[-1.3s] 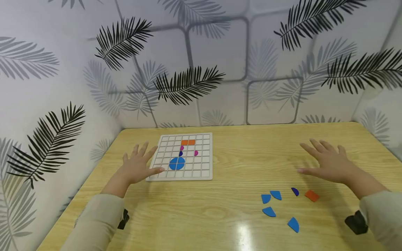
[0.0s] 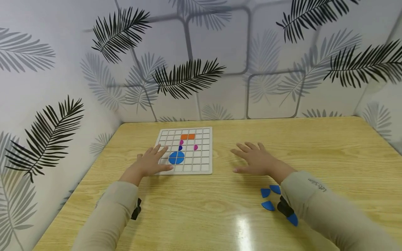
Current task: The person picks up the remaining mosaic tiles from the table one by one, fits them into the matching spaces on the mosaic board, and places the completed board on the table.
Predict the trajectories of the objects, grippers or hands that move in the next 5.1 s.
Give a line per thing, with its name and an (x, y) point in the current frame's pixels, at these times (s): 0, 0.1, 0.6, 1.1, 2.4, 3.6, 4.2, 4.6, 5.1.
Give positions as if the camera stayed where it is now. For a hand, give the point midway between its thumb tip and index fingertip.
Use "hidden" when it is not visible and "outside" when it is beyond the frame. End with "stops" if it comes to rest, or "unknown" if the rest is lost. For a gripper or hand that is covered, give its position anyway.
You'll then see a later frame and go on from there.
white grid mosaic board: (183, 150) (183, 150) (183, 150) (183, 150) (185, 152) (195, 158) (204, 160) (209, 161) (213, 160)
right hand: (230, 157) (227, 158) (211, 163) (204, 165) (206, 167) (219, 173) (230, 177) (235, 178) (239, 178)

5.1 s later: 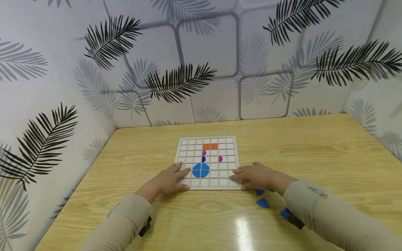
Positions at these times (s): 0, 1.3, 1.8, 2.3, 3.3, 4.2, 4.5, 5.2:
blue quarter-circle tile: (271, 190) (271, 190) (271, 190) (271, 190) (268, 185) (263, 177) (260, 175) (241, 170)
right hand: (234, 178) (247, 171) (259, 175) (265, 179) (264, 182) (261, 174) (257, 171) (240, 167)

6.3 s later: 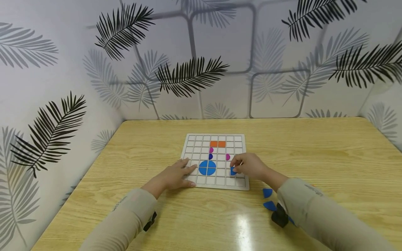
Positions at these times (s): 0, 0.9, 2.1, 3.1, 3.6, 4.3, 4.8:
right hand: (231, 165) (228, 166) (226, 168) (239, 168) (252, 172) (263, 185) (263, 187)

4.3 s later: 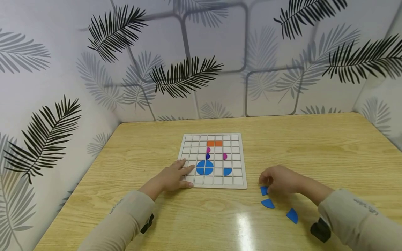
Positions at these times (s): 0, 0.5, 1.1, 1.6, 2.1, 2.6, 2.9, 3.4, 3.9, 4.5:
blue quarter-circle tile: (264, 190) (264, 190) (266, 190) (264, 187) (253, 182) (241, 177) (233, 176) (225, 169) (219, 169) (218, 169)
right hand: (260, 183) (259, 185) (262, 183) (261, 179) (250, 176) (239, 172) (233, 170) (226, 165) (220, 164) (218, 165)

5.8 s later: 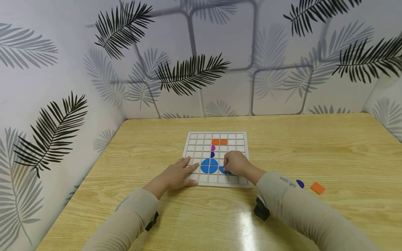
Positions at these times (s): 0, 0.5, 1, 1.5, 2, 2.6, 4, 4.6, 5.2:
blue quarter-circle tile: (272, 204) (272, 204) (272, 204) (272, 204) (272, 204) (272, 204) (273, 202) (269, 193) (260, 186)
right hand: (223, 165) (224, 164) (228, 163) (242, 168) (253, 175) (266, 186) (268, 194) (265, 186) (255, 178)

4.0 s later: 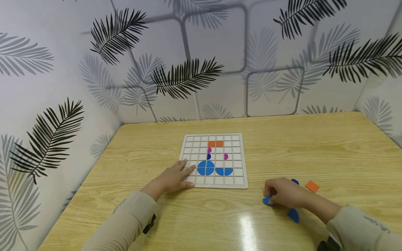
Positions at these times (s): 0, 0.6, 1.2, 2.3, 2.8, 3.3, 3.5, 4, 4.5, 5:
blue quarter-circle tile: (268, 201) (264, 193) (255, 186) (235, 171) (228, 165) (222, 162) (222, 163) stops
right hand: (263, 194) (260, 186) (250, 178) (232, 164) (226, 158) (222, 157) (222, 157) stops

